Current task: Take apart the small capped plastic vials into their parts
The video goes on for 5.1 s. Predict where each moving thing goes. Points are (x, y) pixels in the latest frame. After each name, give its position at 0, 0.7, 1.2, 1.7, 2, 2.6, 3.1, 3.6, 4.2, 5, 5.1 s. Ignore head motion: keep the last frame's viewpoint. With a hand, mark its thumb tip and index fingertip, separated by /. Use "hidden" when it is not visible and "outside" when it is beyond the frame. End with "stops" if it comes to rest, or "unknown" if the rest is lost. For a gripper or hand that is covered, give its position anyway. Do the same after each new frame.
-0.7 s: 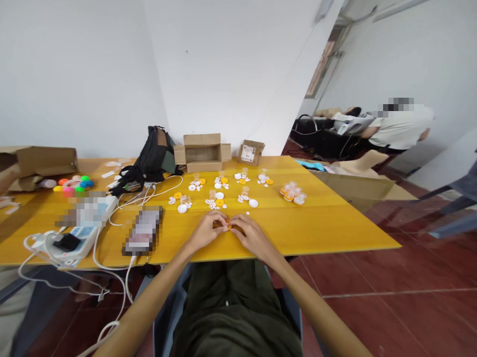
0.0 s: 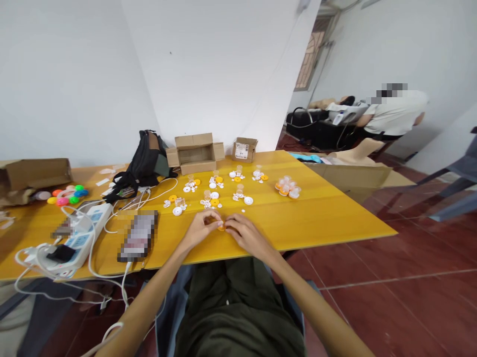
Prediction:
orange plastic vial cap: (221, 226) (223, 227) (221, 223) (221, 224) (221, 222) (215, 220) (220, 222) (224, 223) (229, 221) (238, 210) (237, 208)
small white plastic plug: hidden hidden hidden hidden hidden hidden (231, 226) (233, 226) (247, 216) (250, 210) (251, 209)
left hand: (222, 222)/(219, 225) (234, 207)/(240, 210) (224, 226)/(225, 220) (222, 229)/(225, 225) (222, 227)/(225, 220) (212, 224)/(219, 220) (217, 226)/(223, 223) (222, 226)/(227, 227) (230, 231)/(235, 226) (239, 220)/(245, 216) (239, 216)/(245, 214)
right hand: (226, 228)/(220, 231) (246, 215)/(239, 213) (235, 219)/(231, 212) (235, 226)/(230, 220) (235, 225)/(228, 220) (223, 225)/(220, 231) (234, 224)/(233, 230) (235, 224)/(235, 229) (244, 214)/(248, 220) (249, 208)/(250, 214) (250, 207)/(251, 213)

